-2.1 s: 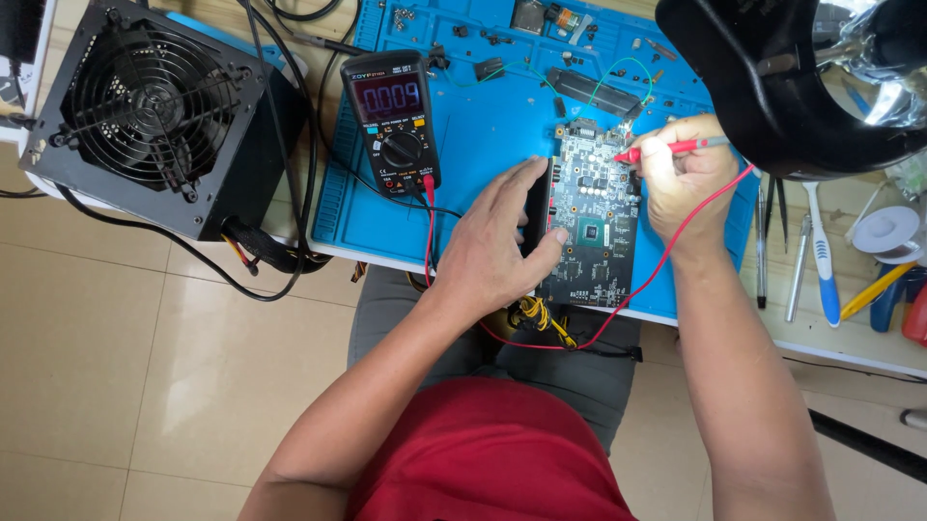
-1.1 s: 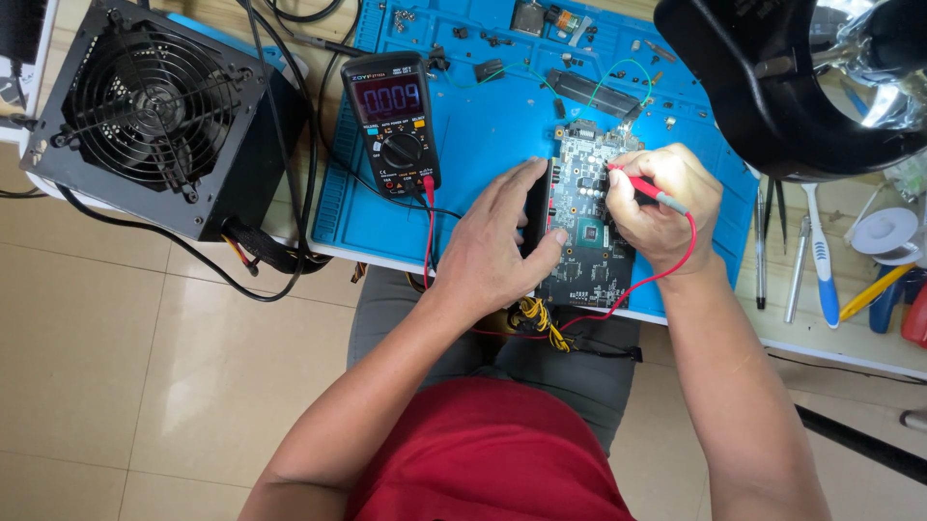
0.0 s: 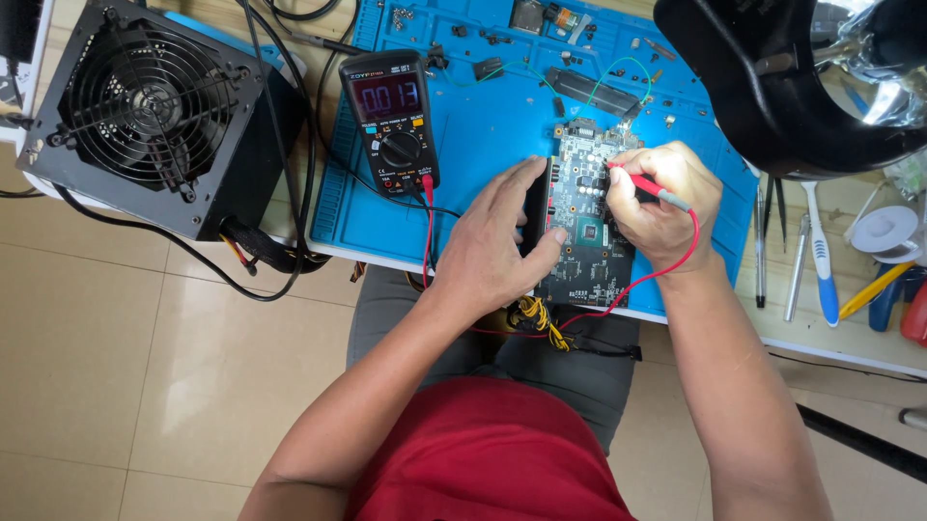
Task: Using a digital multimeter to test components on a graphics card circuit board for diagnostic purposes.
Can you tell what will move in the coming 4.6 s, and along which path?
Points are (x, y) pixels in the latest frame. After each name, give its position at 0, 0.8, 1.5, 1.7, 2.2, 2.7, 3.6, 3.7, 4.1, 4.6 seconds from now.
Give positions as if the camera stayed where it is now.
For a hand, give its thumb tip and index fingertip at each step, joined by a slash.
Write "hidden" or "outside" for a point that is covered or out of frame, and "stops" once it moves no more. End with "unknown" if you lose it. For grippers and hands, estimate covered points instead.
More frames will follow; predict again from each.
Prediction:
red multimeter probe: (647, 185) (656, 181) (656, 180) (657, 180) (656, 179) (658, 181) (663, 177) (665, 177) (675, 180) (659, 187)
left hand: (558, 235)/(541, 162) (559, 235)/(541, 162) (558, 235)/(541, 162) (558, 235)/(541, 162) (565, 233)/(538, 160) (577, 257)/(546, 173) outside outside outside outside
right hand: (610, 161)/(625, 175) (618, 157)/(630, 173) (618, 158)/(631, 176) (617, 157)/(632, 176) (618, 156)/(630, 175) (617, 156)/(631, 175) (635, 156)/(640, 173) (636, 157)/(641, 174) (643, 158)/(650, 169) (621, 160)/(625, 181)

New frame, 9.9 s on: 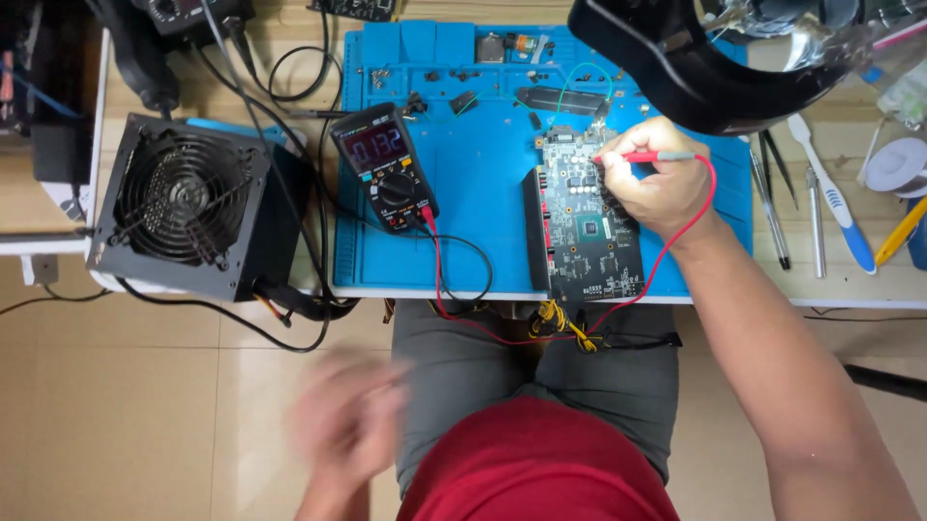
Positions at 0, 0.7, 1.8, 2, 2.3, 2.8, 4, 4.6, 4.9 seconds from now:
left hand: (382, 399)/(384, 380) (559, 240)/(547, 201) stops

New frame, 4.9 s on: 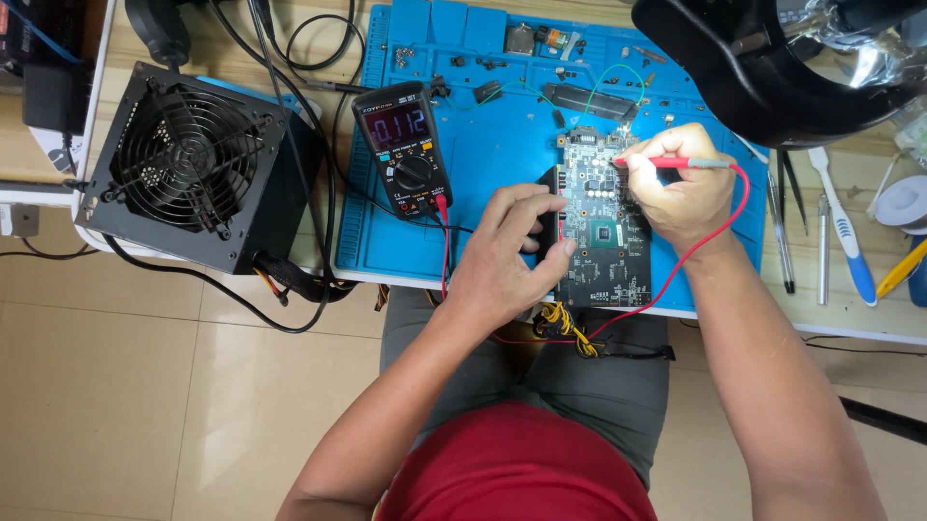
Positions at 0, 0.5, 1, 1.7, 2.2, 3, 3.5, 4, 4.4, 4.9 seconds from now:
left hand: (568, 244)/(565, 203) (566, 245)/(564, 203) (563, 243)/(563, 202) (566, 244)/(564, 203) (570, 246)/(562, 197) (583, 260)/(546, 168) (575, 255)/(549, 166) (576, 256)/(549, 166) (583, 262)/(549, 168) (586, 259)/(554, 167)

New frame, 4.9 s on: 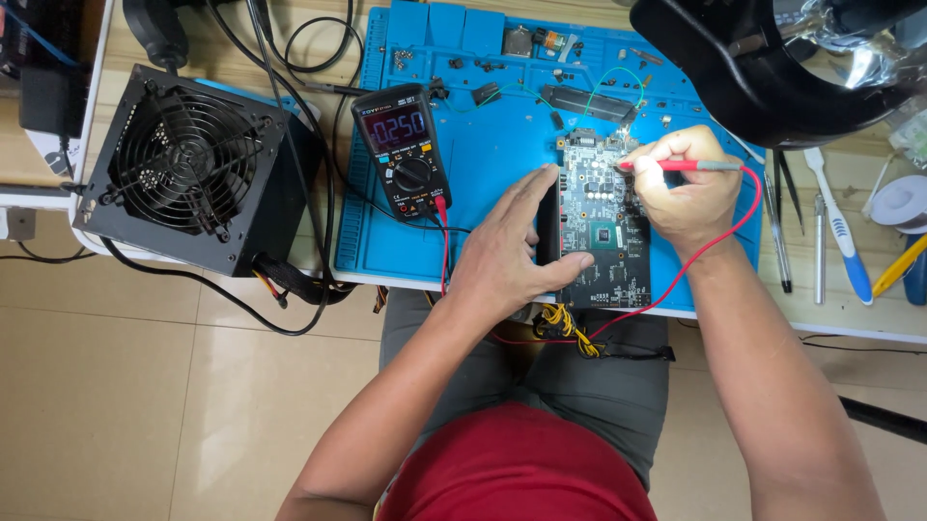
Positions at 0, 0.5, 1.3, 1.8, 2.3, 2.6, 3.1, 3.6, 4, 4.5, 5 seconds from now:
red multimeter probe: (679, 166) (682, 166) (680, 167) (675, 167) (691, 158) (700, 142) (639, 138) (655, 169) (665, 162) (677, 179) (690, 176)
left hand: (585, 260)/(553, 168) (582, 258)/(555, 170) (566, 251)/(549, 171) (570, 252)/(545, 169) (576, 247)/(542, 165) (586, 250)/(546, 164) (575, 243)/(542, 157) (574, 244)/(547, 161) stops
right hand: (636, 144)/(643, 161) (637, 145)/(647, 163) (634, 145)/(645, 164) (633, 146)/(642, 164) (645, 138)/(651, 158) (679, 127)/(646, 144) (671, 141)/(655, 154) (670, 126)/(673, 137) (654, 143)/(651, 147) (664, 156)/(656, 151) (650, 152)/(663, 151)

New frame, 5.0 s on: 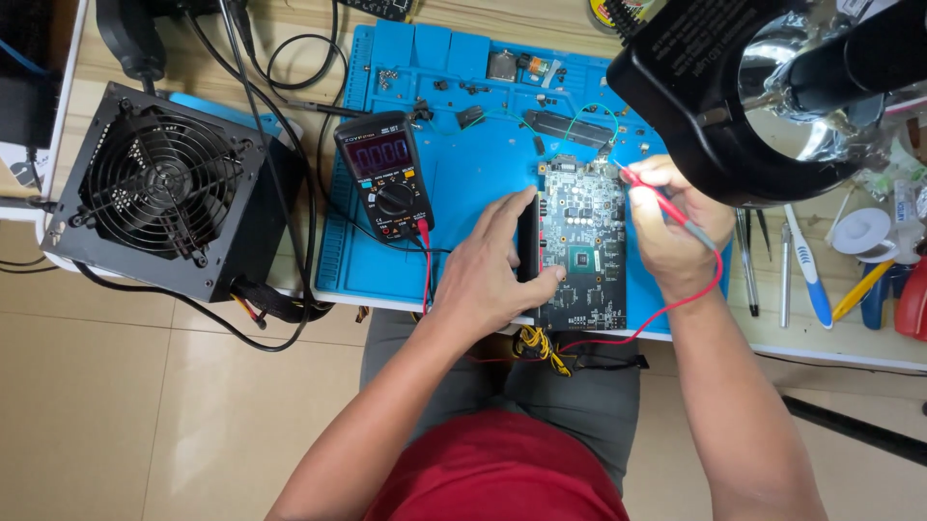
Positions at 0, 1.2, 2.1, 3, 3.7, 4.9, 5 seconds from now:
red multimeter probe: (668, 207) (651, 214) (684, 196) (678, 197) (680, 198) (675, 198) (672, 198)
left hand: (556, 278)/(531, 191) (555, 270)/(527, 192) (844, 186)/(843, 25) (847, 110)/(797, 62) (717, 170)/(679, 158) (779, 155)/(729, 112) (774, 158)/(730, 105)
right hand: (630, 182)/(643, 181) (614, 190)/(615, 194) (625, 192)/(625, 201) (625, 186)/(636, 195) (634, 185)/(627, 174) stops

